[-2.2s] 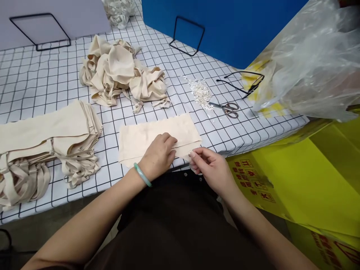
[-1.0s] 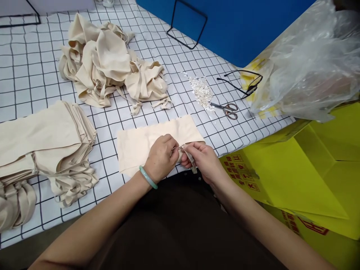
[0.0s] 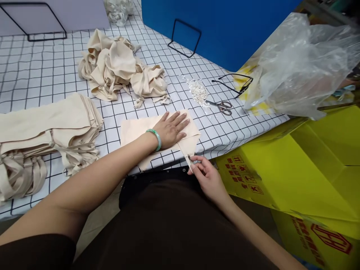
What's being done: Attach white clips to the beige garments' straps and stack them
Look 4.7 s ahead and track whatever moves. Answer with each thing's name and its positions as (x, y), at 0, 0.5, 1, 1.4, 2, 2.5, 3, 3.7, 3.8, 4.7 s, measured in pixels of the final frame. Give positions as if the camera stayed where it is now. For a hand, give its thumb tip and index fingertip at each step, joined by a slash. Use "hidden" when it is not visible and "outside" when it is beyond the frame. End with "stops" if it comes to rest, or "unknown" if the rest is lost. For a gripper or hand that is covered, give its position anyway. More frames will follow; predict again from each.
beige strapped garment: (160, 137) (165, 143) (158, 145) (152, 147) (144, 143) (153, 144) (160, 138) (158, 134) stops
left hand: (184, 135)/(189, 123) (146, 142)/(155, 138) (139, 179)/(148, 172) (145, 175)/(149, 175) (139, 173)/(144, 168) (148, 175)/(146, 180) (142, 150)/(146, 153) (140, 144)/(145, 147) stops
right hand: (190, 162)/(190, 159) (160, 185)/(158, 181) (149, 192)/(148, 194) (158, 187)/(153, 184) (148, 135)/(147, 137) (145, 180)/(153, 193) (151, 158)/(153, 165) (145, 150)/(147, 157) (142, 149)/(144, 157) (146, 146)/(146, 151)

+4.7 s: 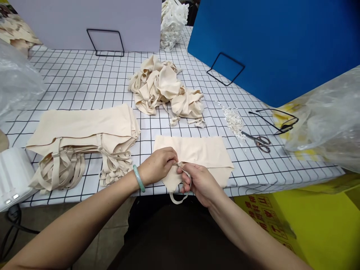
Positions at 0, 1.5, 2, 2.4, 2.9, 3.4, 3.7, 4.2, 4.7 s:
beige strapped garment: (193, 157) (193, 159) (200, 164) hidden hidden (82, 135) (81, 132) (83, 125) (84, 127)
left hand: (174, 160)/(179, 166) (161, 144)/(152, 136) (162, 153)/(163, 145) (101, 184)/(99, 174) unknown
right hand: (179, 166)/(179, 171) (220, 144)/(222, 138) (223, 146)/(223, 145) unknown

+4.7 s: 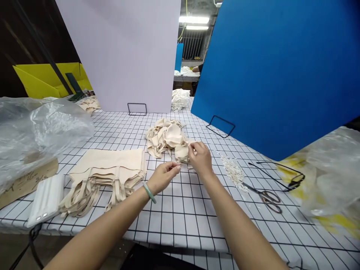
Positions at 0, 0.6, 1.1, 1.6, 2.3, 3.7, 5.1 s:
beige strapped garment: (184, 153) (183, 199) (208, 213) (189, 212) outside (172, 215) (291, 207)
left hand: (182, 166)/(182, 168) (171, 197)/(169, 189) (184, 185)/(189, 198) (183, 206)/(177, 198) (145, 199)/(156, 198) (148, 187)/(155, 170) outside
right hand: (190, 148)/(189, 150) (197, 209)/(197, 208) (224, 214)/(215, 214) (224, 200)/(222, 200) (276, 257)/outside (217, 258)/(208, 250) unknown

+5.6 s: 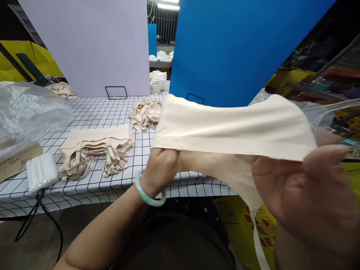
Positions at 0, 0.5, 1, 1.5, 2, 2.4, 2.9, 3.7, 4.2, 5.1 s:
beige strapped garment: (231, 137) (168, 154) (170, 157) (172, 158) (174, 156) (172, 155) (172, 154) (165, 154) (164, 150) (171, 153)
right hand: (310, 124)/(233, 132) (179, 152)/(177, 159) (189, 164)/(187, 168) (193, 146)/(193, 146) (171, 183)/(163, 183) (170, 193)/(160, 193) (163, 163)/(166, 171) (160, 132)/(160, 135) (150, 162)/(150, 172) (164, 160)/(163, 165)

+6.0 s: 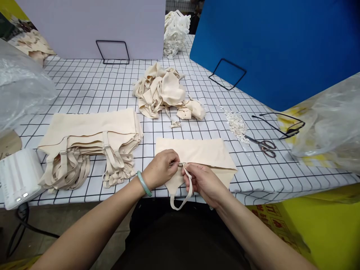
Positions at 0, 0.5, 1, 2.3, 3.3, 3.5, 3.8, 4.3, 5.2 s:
beige strapped garment: (194, 158) (194, 158) (195, 162) (194, 159) (190, 157) (190, 157) (188, 156) (202, 161) (200, 158)
left hand: (177, 162)/(180, 167) (176, 162)/(180, 166) (177, 155)/(186, 155) (170, 156)/(169, 144) (160, 142)/(161, 144) (168, 144)/(169, 138) (172, 154)/(165, 136) (192, 164)/(193, 147) (235, 192)/(241, 189)
right hand: (184, 167)/(183, 174) (183, 167)/(182, 174) (183, 171)/(178, 181) (217, 145)/(219, 135) (214, 138)/(209, 139) (214, 140)/(211, 132) (208, 142)/(210, 130) (185, 212)/(184, 215) (258, 219)/(248, 203)

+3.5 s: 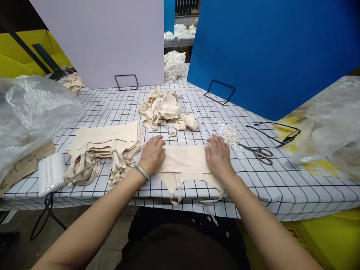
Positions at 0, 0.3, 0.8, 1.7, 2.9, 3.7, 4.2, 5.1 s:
beige strapped garment: (185, 163) (184, 162) (195, 165) (192, 162) (196, 160) (190, 156) (189, 155) (195, 163)
left hand: (164, 150)/(166, 145) (168, 159)/(164, 144) (186, 168)/(188, 153) (226, 195)/(231, 193) (227, 179)/(222, 183) (201, 162)/(204, 166) (199, 161)/(204, 166) (184, 145)/(182, 137)
right hand: (207, 147)/(205, 141) (201, 149)/(204, 139) (176, 210)/(176, 215) (246, 221)/(241, 209) (226, 181)/(226, 195) (204, 168)/(204, 173) (208, 164)/(207, 169) (243, 176)/(239, 174)

